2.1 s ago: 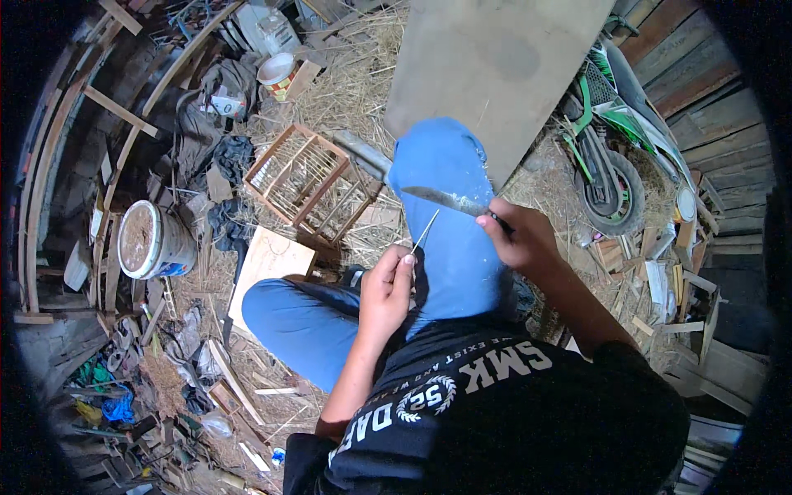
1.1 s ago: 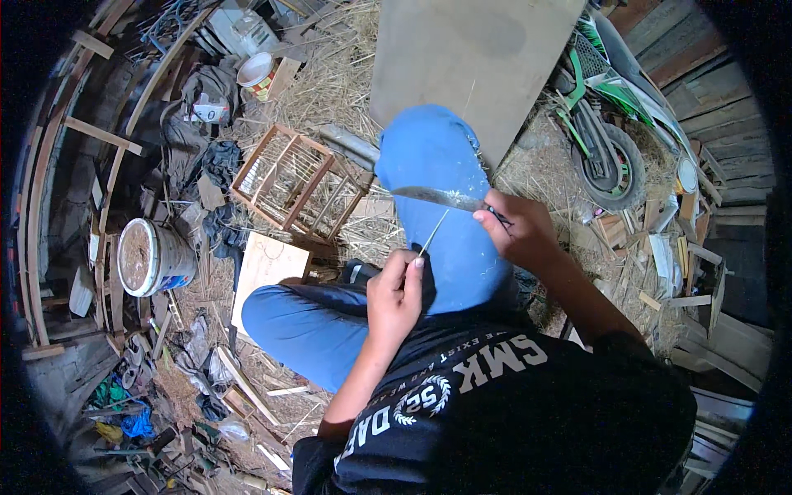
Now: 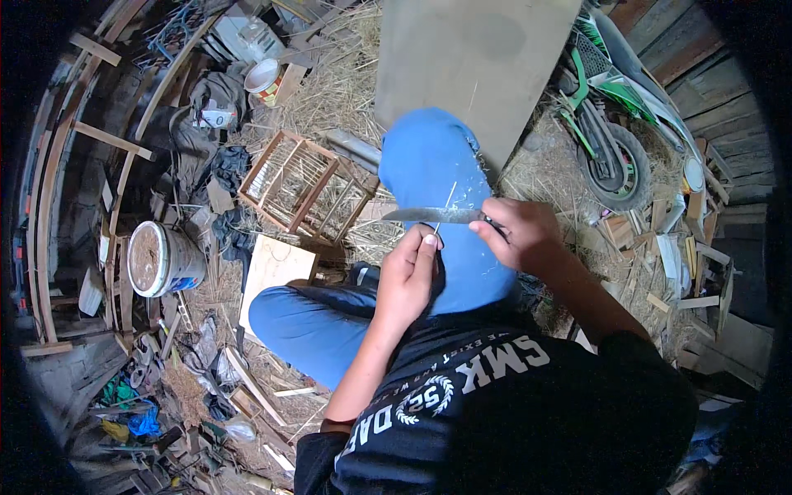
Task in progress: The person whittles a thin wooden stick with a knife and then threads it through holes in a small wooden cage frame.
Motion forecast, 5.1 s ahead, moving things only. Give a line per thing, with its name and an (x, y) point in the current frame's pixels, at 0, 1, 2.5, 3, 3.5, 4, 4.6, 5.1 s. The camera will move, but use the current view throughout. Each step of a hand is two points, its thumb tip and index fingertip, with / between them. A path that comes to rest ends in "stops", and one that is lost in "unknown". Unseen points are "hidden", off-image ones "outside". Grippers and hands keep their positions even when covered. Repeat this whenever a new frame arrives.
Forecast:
knife with black handle: (445, 215) (446, 216) (454, 217) (461, 208) (449, 215) (460, 170) (269, 252) (239, 231)
thin wooden stick: (441, 218) (444, 218) (450, 219) (435, 237) (441, 217) (367, 298) (294, 350) (281, 332)
left hand: (431, 238)/(436, 251) (435, 238)/(437, 246) (439, 238)/(443, 249) (426, 253)/(427, 255) (433, 232)/(436, 232) (361, 296)/(375, 303) (289, 350)/(299, 350) (276, 332)/(283, 332)
right hand: (477, 225)/(494, 219) (476, 226)/(498, 222) (484, 229)/(506, 227) (482, 225)/(502, 224) (476, 229)/(496, 224) (485, 189)/(506, 187) (292, 253)/(297, 245) (270, 241)/(286, 235)

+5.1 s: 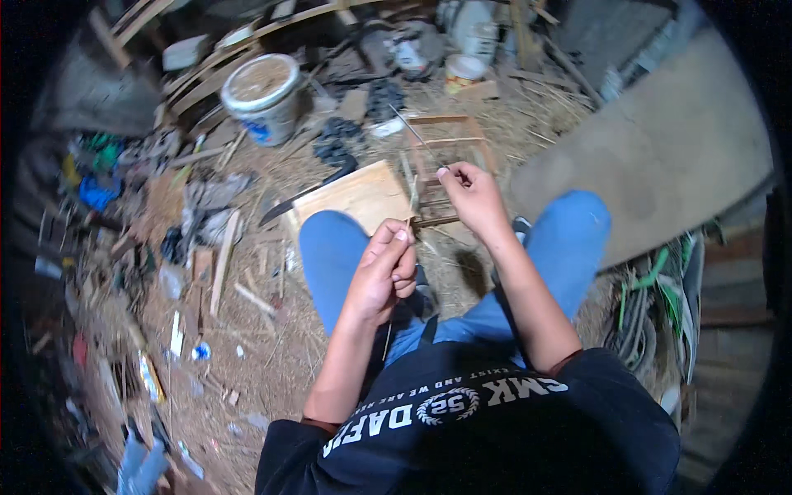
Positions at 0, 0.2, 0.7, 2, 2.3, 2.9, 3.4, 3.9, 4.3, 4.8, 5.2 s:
knife with black handle: (422, 141) (531, 166) (551, 253) (556, 254) (553, 256) stops
thin wooden stick: (407, 235) (460, 239) (527, 261) (511, 270) (531, 260) (517, 270) (528, 265) stops
left hand: (403, 230)/(409, 237) (459, 226)/(463, 235) (526, 262)/(526, 272) (507, 273)/(505, 278) (529, 264)/(525, 267) (510, 272)/(508, 277) (523, 269)/(521, 275) stops
right hand: (441, 172)/(445, 181) (536, 187)/(536, 193) (564, 268)/(569, 271) (567, 273)/(572, 275) (563, 275)/(571, 278) (565, 279)/(572, 280) (565, 282)/(573, 288) stops

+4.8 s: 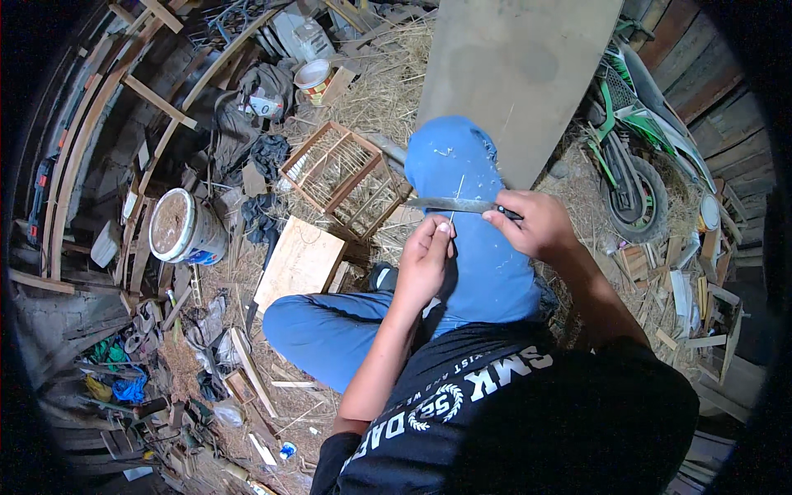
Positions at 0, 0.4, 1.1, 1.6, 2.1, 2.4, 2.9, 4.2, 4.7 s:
knife with black handle: (463, 205) (463, 204) (472, 189) (326, 181) (308, 252) (324, 253) stops
thin wooden stick: (450, 219) (446, 223) (415, 256) (337, 279) (288, 320) (280, 284) (270, 235) (312, 166) (321, 145)
left hand: (446, 224)/(453, 236) (441, 227)/(449, 240) (407, 250)/(417, 258) (331, 275)/(340, 278) (284, 319)/(288, 318) (274, 308)/(277, 306) (281, 255)/(284, 255) (300, 225)/(296, 230) (294, 240)/(290, 244)
right hand: (490, 216)/(505, 212) (488, 217)/(507, 211) (494, 202)/(509, 200) (350, 172)/(362, 159) (325, 247)/(330, 241) (271, 250)/(274, 247) (260, 219)/(270, 219) (329, 116)/(326, 114) (352, 90)/(344, 87)

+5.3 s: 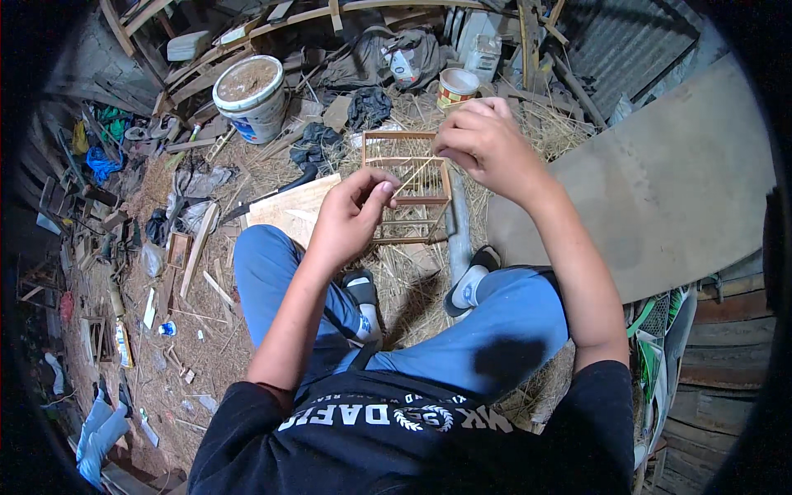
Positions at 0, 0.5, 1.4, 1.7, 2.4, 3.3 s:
thin wooden stick: (415, 173) (411, 175) (442, 132) (437, 118) (415, 151) hidden
left hand: (390, 186)/(395, 188) (391, 190)/(392, 196) (343, 183)/(345, 192) (365, 176)/(355, 176) (363, 167)/(355, 157) (382, 168)/(377, 150)
right hand: (450, 156)/(446, 150) (439, 155)/(437, 150) (485, 155)/(482, 151) (457, 180)/(456, 180) (422, 193)/(428, 190) (428, 193)/(434, 189)

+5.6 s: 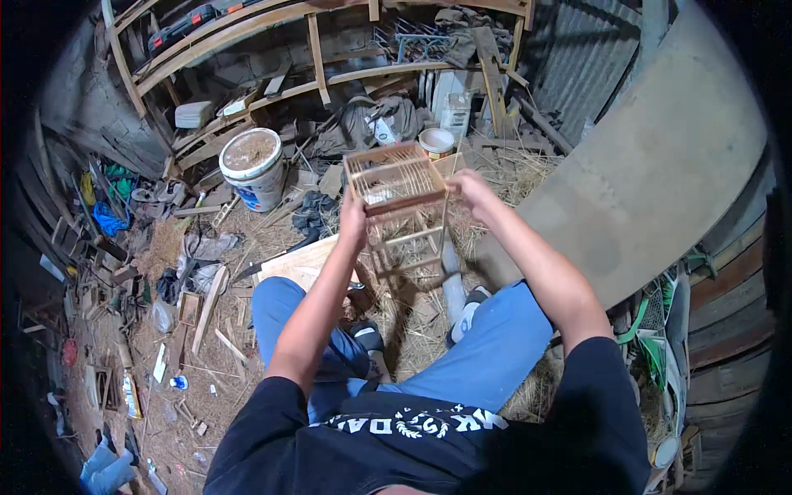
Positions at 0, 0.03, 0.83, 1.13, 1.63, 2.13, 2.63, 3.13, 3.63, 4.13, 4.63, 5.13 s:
thin wooden stick: (455, 162) (449, 144) (386, 107) (371, 114) (354, 155) (361, 223) (379, 259) (397, 295) (389, 340) (379, 351) (383, 351) (367, 362)
small wooden cage frame: (397, 208) (383, 200) (282, 224) (274, 244) (264, 258) (261, 263) (277, 252) (281, 260) (281, 278) stops
left hand: (352, 203)/(347, 183) (344, 197)/(337, 175) (236, 242)/(217, 213) (226, 260)/(218, 237) (217, 273)/(214, 257) (238, 294)/(223, 287) (289, 286)/(303, 289) (296, 303)/(301, 300) (290, 308)/(297, 310) (298, 311)/(297, 310) stops
right hand: (436, 183)/(442, 185) (438, 174)/(444, 176) (405, 176)/(409, 176) (391, 185)/(398, 183) (364, 237)/(368, 233) (319, 275)/(321, 272) (320, 273)/(322, 272) (322, 298)/(322, 293) (321, 316)/(325, 310) (318, 313)/(324, 310) (314, 315)/(320, 312) (315, 314)/(316, 309)

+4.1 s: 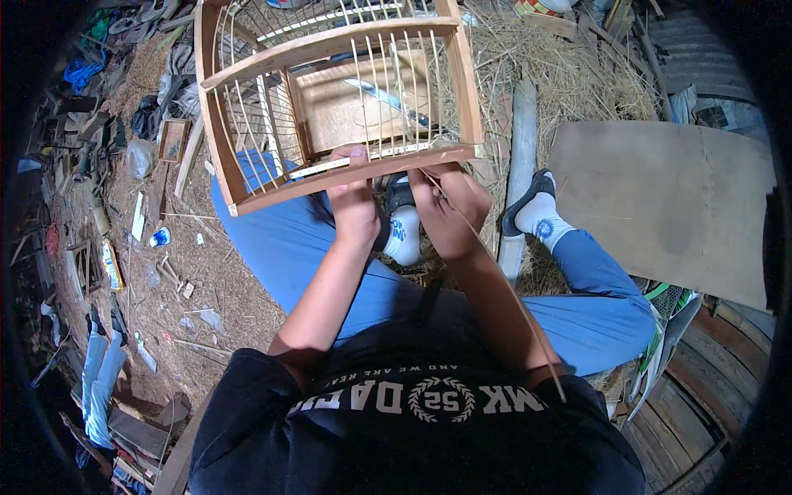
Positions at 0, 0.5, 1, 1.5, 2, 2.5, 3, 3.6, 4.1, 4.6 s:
thin wooden stick: (499, 266) (498, 263) (473, 274) (490, 228) (420, 163) (398, 139) (395, 135) (397, 134) (388, 125) (378, 123)
small wooden cage frame: (343, 99) (337, 99) (345, 95) (359, 79) (361, 61) (362, 53) (351, 52) (351, 52) (345, 57) (331, 59)
left hand: (362, 155)/(357, 150) (357, 157)/(355, 149) (364, 153)/(366, 152) (371, 149)/(373, 149) (365, 135)/(373, 145) (393, 153)/(391, 151) (389, 140)/(386, 132) (388, 140)/(382, 136) (389, 141)/(384, 131) (374, 141)/(375, 128)
right hand: (410, 173)/(421, 171) (400, 174)/(410, 172) (403, 173)/(407, 166) (406, 167)/(408, 162) (399, 142)/(405, 138) (396, 146)/(407, 139) (400, 137)/(405, 131) (397, 138)/(403, 132) (391, 137)/(394, 129) (407, 138)/(403, 126)

